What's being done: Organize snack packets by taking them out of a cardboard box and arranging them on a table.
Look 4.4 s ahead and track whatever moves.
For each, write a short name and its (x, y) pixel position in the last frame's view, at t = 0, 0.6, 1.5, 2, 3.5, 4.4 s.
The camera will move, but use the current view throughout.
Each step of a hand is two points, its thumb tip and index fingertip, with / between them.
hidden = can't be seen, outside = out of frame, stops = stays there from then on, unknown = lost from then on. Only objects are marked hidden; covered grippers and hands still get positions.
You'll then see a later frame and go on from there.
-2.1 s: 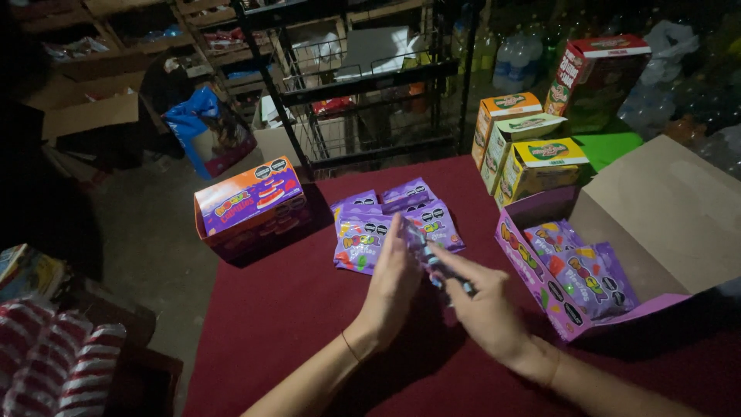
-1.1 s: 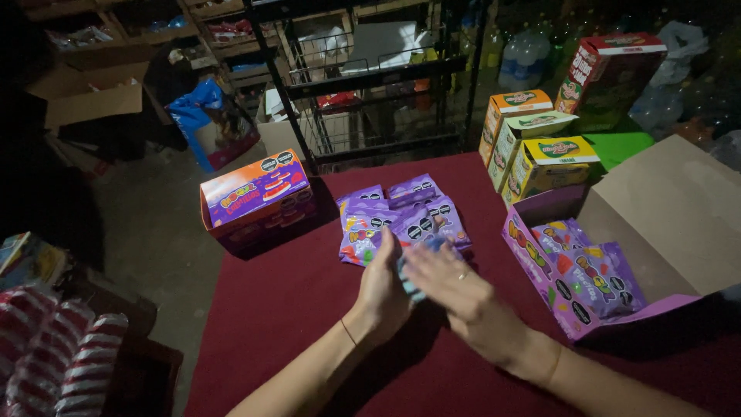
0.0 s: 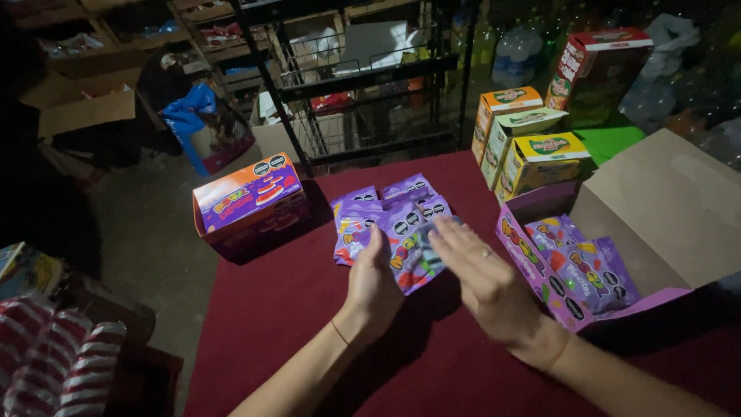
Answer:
purple candy packet: (413, 255) (421, 262) (432, 272) (412, 256) (375, 233) (359, 228)
blue striped cloth: (433, 243) (429, 240) (422, 235) (463, 265) (588, 272) (445, 247)
purple candy packet: (596, 276) (596, 276) (596, 276) (596, 276) hidden (410, 229)
left hand: (379, 223)/(414, 214) (388, 228)/(425, 219) (405, 228)/(444, 232) (383, 219)/(406, 223) (397, 261)/(359, 214) (399, 227)/(401, 219)
right hand: (466, 262)/(428, 238) (465, 265)/(426, 233) (472, 275)/(421, 234) (476, 252)/(456, 240) (579, 231)/(571, 222) (481, 262)/(451, 240)

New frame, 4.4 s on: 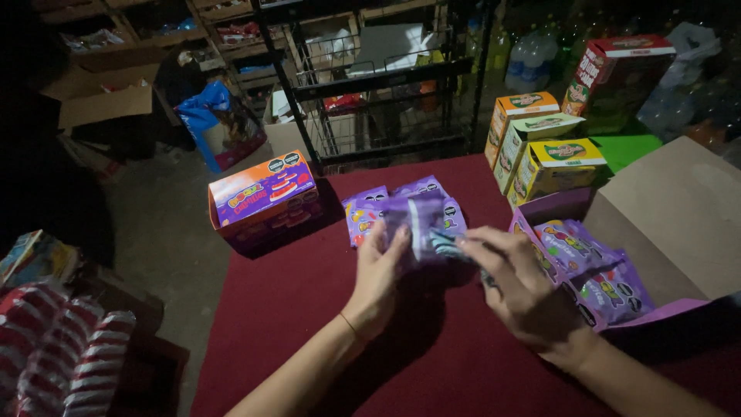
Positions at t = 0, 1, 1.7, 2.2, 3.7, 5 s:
blue striped cloth: (454, 248) (412, 280) (414, 273) (436, 240) (443, 240) (484, 259)
purple candy packet: (419, 229) (415, 246) (424, 244) (425, 252) (432, 253) (430, 235)
left hand: (408, 227)/(410, 219) (388, 241)/(422, 238) (391, 235)/(438, 249) (396, 228)/(437, 224) (410, 238)/(446, 221) (425, 245)/(434, 264)
right hand: (490, 265)/(460, 241) (458, 306)/(411, 284) (455, 304)/(404, 282) (474, 275)/(434, 236) (474, 276)/(444, 232) (454, 255)/(458, 251)

